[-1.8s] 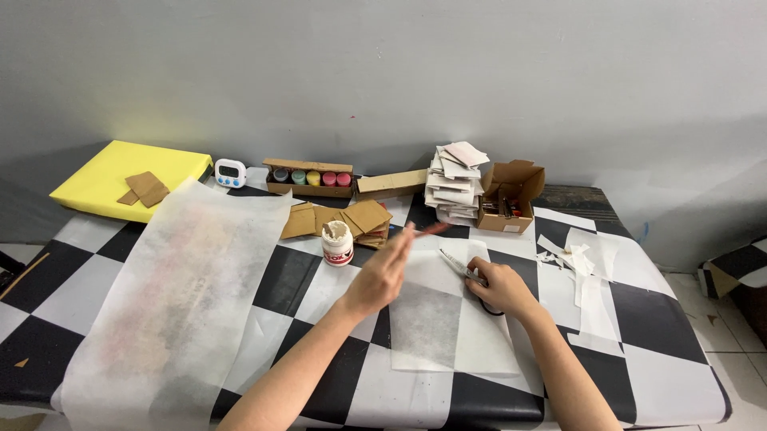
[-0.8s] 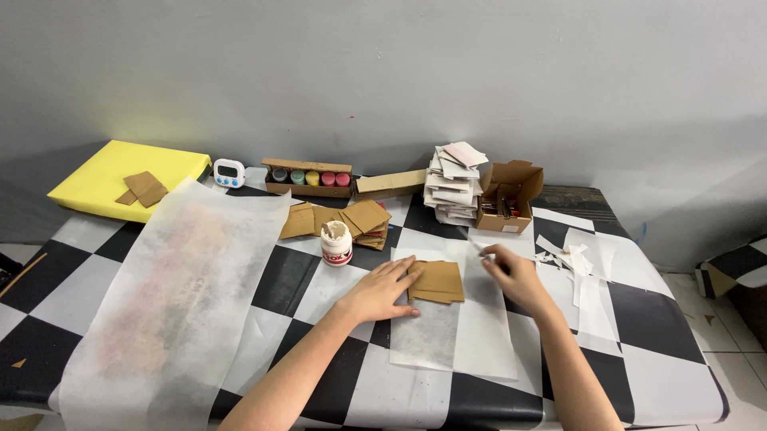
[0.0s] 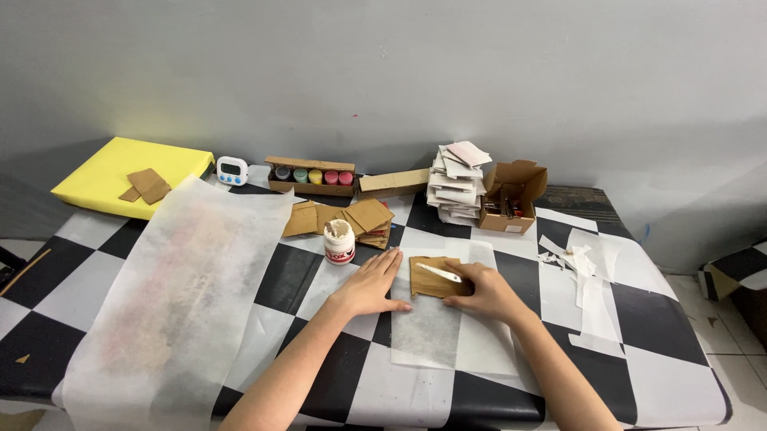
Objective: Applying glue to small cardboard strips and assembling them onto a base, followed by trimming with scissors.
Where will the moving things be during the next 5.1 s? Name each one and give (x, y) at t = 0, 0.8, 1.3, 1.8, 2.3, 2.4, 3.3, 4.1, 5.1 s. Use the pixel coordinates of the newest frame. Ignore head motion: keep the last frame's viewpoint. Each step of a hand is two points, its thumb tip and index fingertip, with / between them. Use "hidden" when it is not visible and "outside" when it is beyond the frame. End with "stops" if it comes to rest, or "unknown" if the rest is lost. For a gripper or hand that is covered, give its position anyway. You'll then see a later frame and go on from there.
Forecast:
black-handled scissors: (457, 279) (452, 287) (453, 299) (454, 296) (425, 273) (424, 273) (440, 289) (439, 284) (451, 274)
layered brown cardboard square: (435, 277) (423, 274) (423, 283) (425, 273) (402, 257) (401, 258) (406, 271) stops
small translucent white paper sheet: (452, 308) (452, 308) (452, 308) (447, 307) (419, 292) (419, 289) (422, 249) stops
left hand: (412, 310)/(401, 256) (409, 314)/(396, 256) (410, 313)/(399, 253) (403, 279)/(407, 245) (387, 256)/(395, 237) (388, 257)/(396, 239) (372, 237)/(393, 213) (388, 290)/(395, 257) (387, 291)/(390, 256)
right hand: (443, 304)/(446, 266) (442, 297)/(442, 270) (448, 313)/(444, 282) (443, 311)/(440, 270) (416, 287)/(415, 254) (415, 285)/(415, 252) (431, 301)/(425, 265) (428, 295)/(423, 264) (477, 294)/(454, 273)

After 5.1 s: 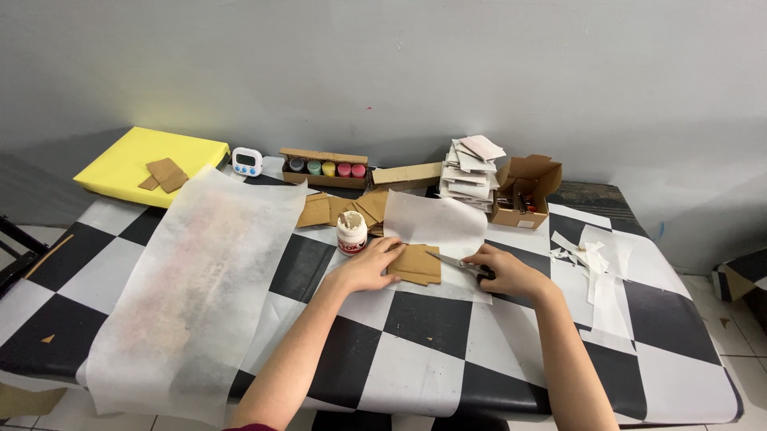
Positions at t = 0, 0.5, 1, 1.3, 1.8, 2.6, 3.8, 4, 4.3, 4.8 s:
black-handled scissors: (464, 266) (464, 267) (464, 270) (467, 268) (472, 242) (472, 240) (464, 323) (462, 320) (459, 314) (460, 313)
right hand: (489, 286)/(466, 265) (486, 283)/(475, 266) (486, 283)/(476, 269) (489, 284)/(479, 269) (478, 268)/(473, 243) (468, 254)/(460, 250) (470, 324)/(460, 343) (465, 319)/(458, 338) (460, 314)/(455, 334) (458, 316)/(457, 333)

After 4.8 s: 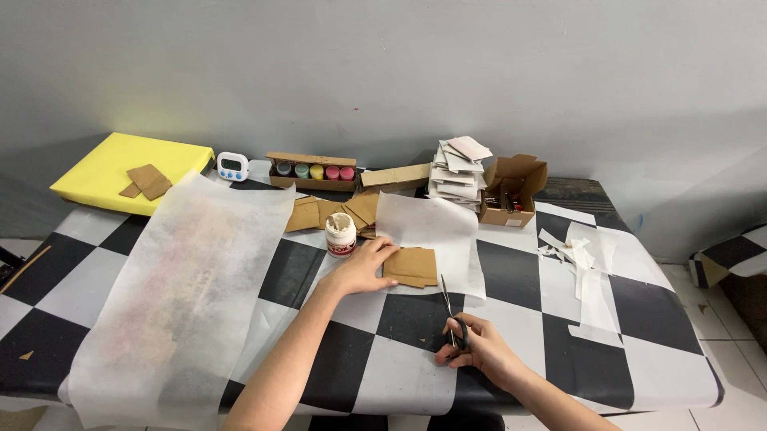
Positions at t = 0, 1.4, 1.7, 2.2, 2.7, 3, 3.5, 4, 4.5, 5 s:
black-handled scissors: (451, 315) (452, 314) (452, 314) (453, 316) (452, 309) (454, 307) (453, 300) (453, 296) (458, 296) (450, 285)
right hand: (449, 318)/(449, 335) (451, 318)/(451, 334) (451, 318)/(450, 334) (448, 321)/(449, 335) (447, 314)/(450, 330) (450, 314)/(453, 328) (448, 303)/(453, 320) (447, 300)/(451, 315) (458, 298)/(461, 320) (449, 284)/(450, 303)

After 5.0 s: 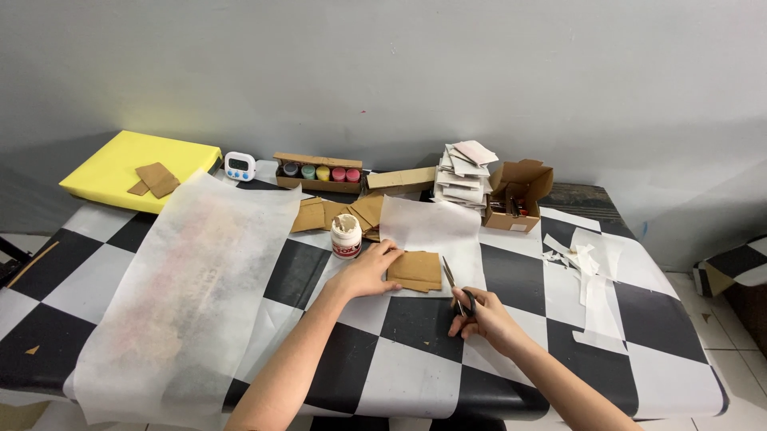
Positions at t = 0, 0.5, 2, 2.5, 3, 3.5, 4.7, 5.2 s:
black-handled scissors: (454, 289) (454, 290) (455, 275) (462, 283) (453, 271) (455, 280) (457, 285) (480, 264)
layered brown cardboard square: (415, 271) (415, 271) (415, 271) (415, 271) (415, 271) (414, 280) (416, 287) (415, 287)
right hand: (453, 288)/(453, 307) (449, 293)/(453, 309) (450, 273)/(453, 294) (459, 277)/(461, 299) (448, 268)/(451, 288) (450, 279)/(454, 298) (454, 290)/(456, 304) (462, 290)/(471, 274)

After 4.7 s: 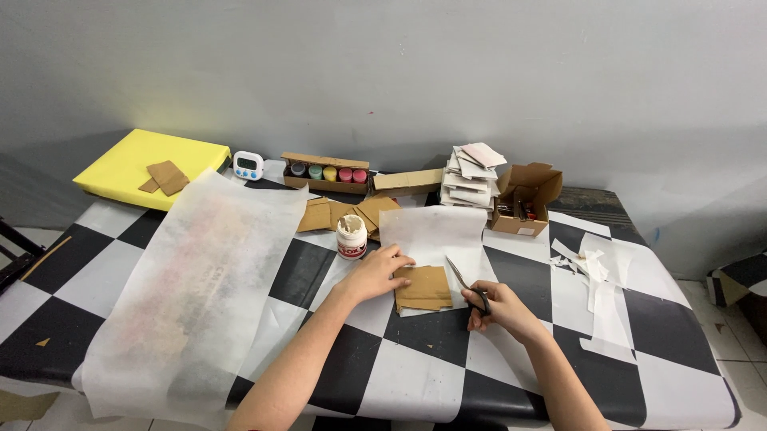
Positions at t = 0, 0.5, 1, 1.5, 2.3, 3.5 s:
black-handled scissors: (465, 287) (488, 267) (463, 266) (460, 265) (475, 260) (497, 250)
left hand: (409, 283)/(410, 267) (410, 274)/(411, 262) (410, 271)/(396, 242) (406, 262)/(386, 222) (409, 257)/(393, 227) (417, 260)/(410, 239)
right hand: (462, 292)/(464, 307) (470, 293)/(479, 277) (454, 295)/(467, 276) (455, 295)/(465, 275) (459, 287)/(473, 267) (480, 266)/(484, 252)

